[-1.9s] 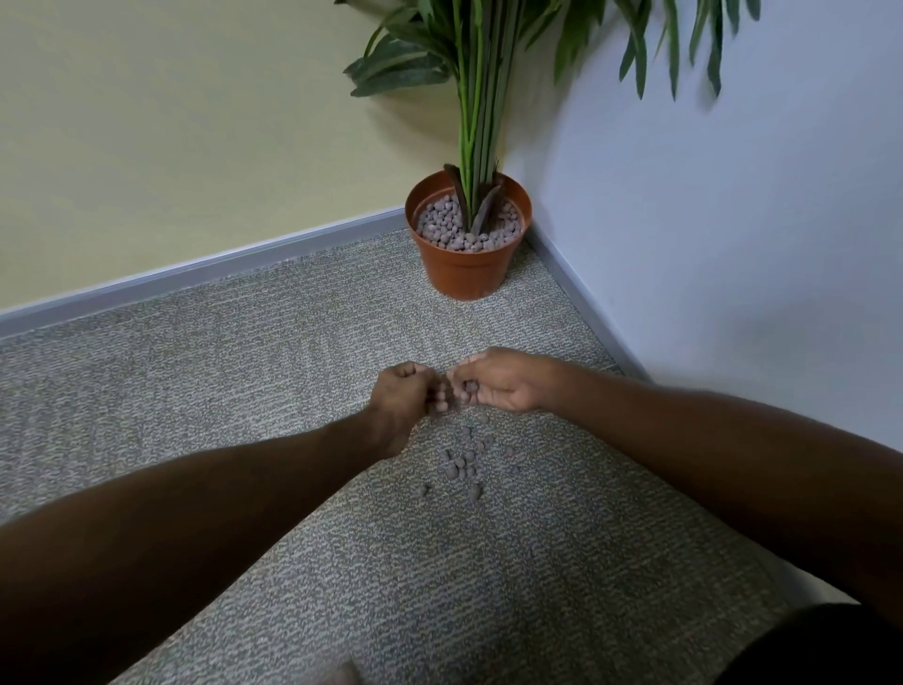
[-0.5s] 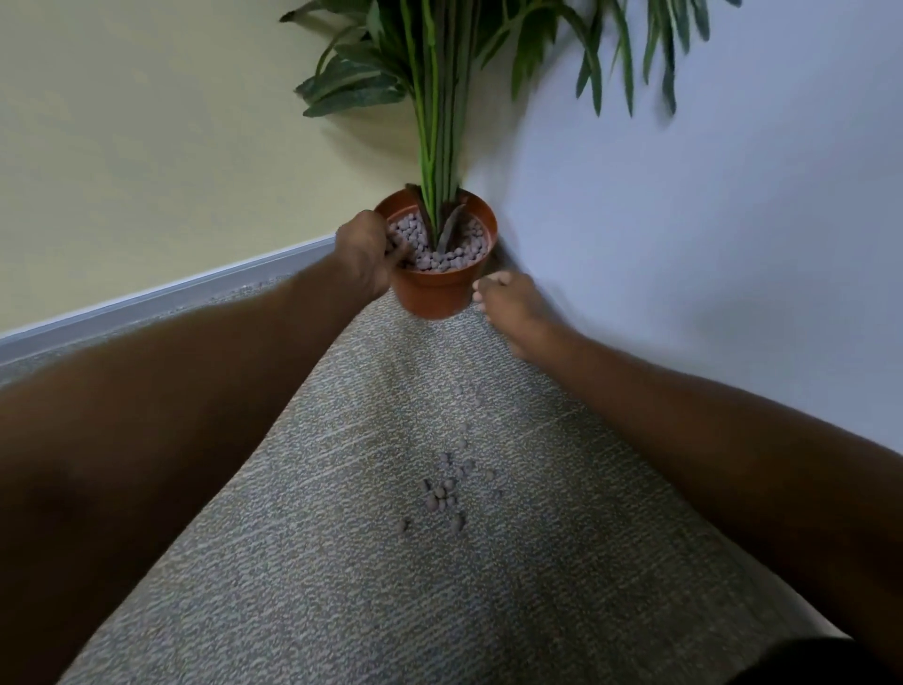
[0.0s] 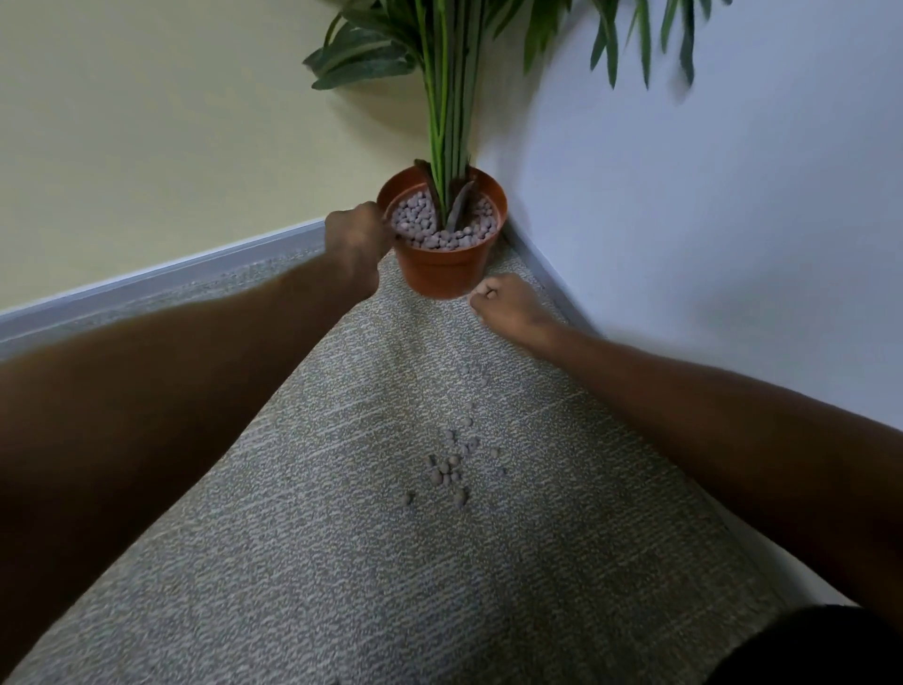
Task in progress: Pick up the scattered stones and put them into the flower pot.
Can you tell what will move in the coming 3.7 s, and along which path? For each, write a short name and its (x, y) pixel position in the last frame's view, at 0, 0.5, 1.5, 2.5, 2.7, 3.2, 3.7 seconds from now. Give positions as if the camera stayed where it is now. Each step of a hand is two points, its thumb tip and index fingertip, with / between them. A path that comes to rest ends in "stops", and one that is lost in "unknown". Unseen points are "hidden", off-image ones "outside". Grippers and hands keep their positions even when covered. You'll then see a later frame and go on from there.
few small grey-brown stones: (467, 442) (467, 442) (467, 442) (461, 442) (447, 421) (420, 253) hidden
left hand: (381, 224)/(390, 221) (400, 400)/(401, 393) (460, 441)/(471, 428) (447, 448)/(451, 456) (442, 429)/(444, 431) (435, 270)/(432, 262) (432, 200)/(433, 196)
right hand: (473, 301)/(473, 313) (472, 397)/(469, 370) (518, 403)/(514, 407) (492, 228)/(487, 221) (499, 230)/(497, 225) (509, 309)/(507, 310) (562, 364)/(570, 364)

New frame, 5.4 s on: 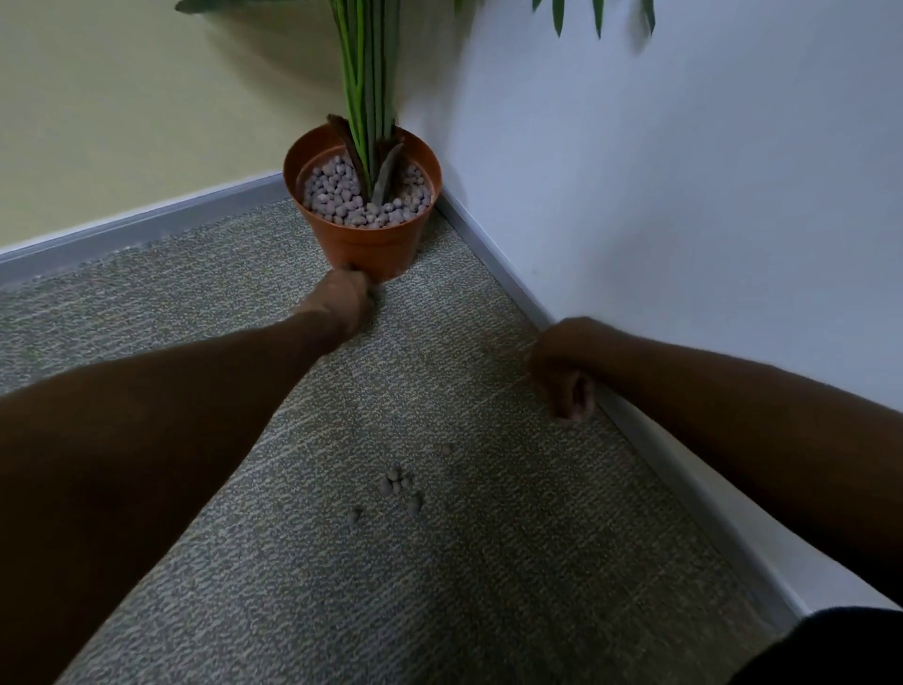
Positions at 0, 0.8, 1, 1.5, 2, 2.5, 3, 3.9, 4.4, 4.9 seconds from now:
bunch of small grey-brown stones: (401, 482) (401, 482) (401, 482) (404, 484) (409, 480) (410, 429) (418, 290) hidden hidden hidden
left hand: (366, 290)/(374, 293) (358, 458)/(354, 460) (342, 512)/(332, 519) (368, 527)/(349, 499) (406, 491)/(395, 467) (411, 466)/(405, 457) (361, 443)/(364, 431) (281, 339)/(279, 333) (321, 186)/(327, 179) (326, 151)/(319, 155)
right hand: (570, 413)/(584, 407) (482, 435)/(478, 439) (457, 472)/(443, 454) (426, 531)/(414, 459) (416, 505)/(405, 456) (420, 443)/(416, 444) (407, 309)/(405, 305) (433, 196)/(429, 184) (440, 319)/(430, 330) (465, 331)/(457, 343)

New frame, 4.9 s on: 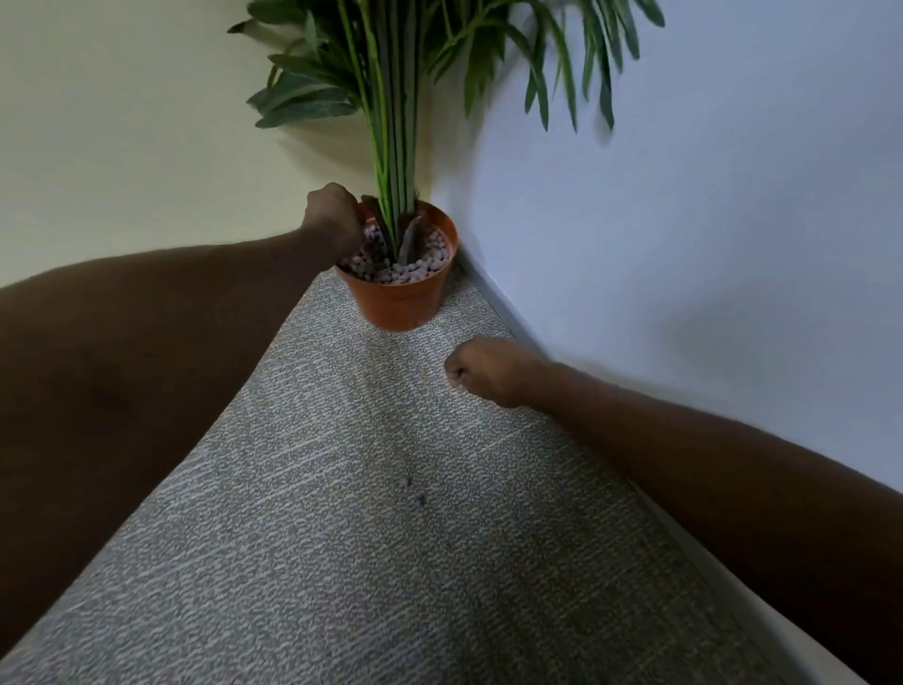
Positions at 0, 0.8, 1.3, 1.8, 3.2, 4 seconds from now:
small clump of pinkish-grey pebbles: hidden hidden (401, 486) (371, 429) (359, 319) (359, 253)
left hand: (360, 222)/(355, 226) (341, 411)/(340, 395) (361, 541)/(362, 528) (352, 451)/(372, 457) (342, 324)/(337, 325) (297, 372)/(299, 384)
right hand: (472, 376)/(464, 387) (422, 438)/(422, 443) (412, 504)/(401, 500) (369, 449)/(365, 435) (347, 331)/(341, 319) (350, 268)/(360, 250)

